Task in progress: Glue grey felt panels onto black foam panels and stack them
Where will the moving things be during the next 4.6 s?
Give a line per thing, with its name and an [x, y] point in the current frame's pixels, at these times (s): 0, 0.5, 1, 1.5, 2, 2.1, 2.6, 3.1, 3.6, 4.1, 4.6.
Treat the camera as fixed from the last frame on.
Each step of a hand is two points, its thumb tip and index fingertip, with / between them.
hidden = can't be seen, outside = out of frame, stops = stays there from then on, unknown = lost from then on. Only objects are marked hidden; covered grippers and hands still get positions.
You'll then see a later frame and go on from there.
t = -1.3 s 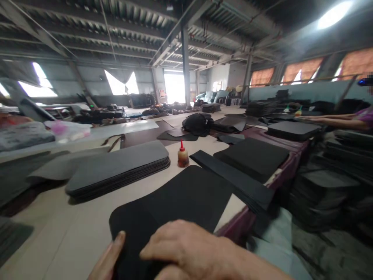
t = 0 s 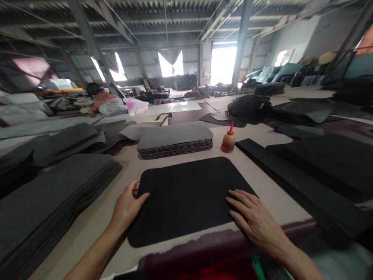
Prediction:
left hand: [148, 191]/[141, 180] [152, 192]/[150, 182] [204, 237]/[206, 214] [203, 236]/[205, 213] stops
right hand: [232, 211]/[225, 200] [231, 211]/[226, 200] [236, 197]/[230, 185] [231, 171]/[228, 169] [229, 175]/[224, 173] stops

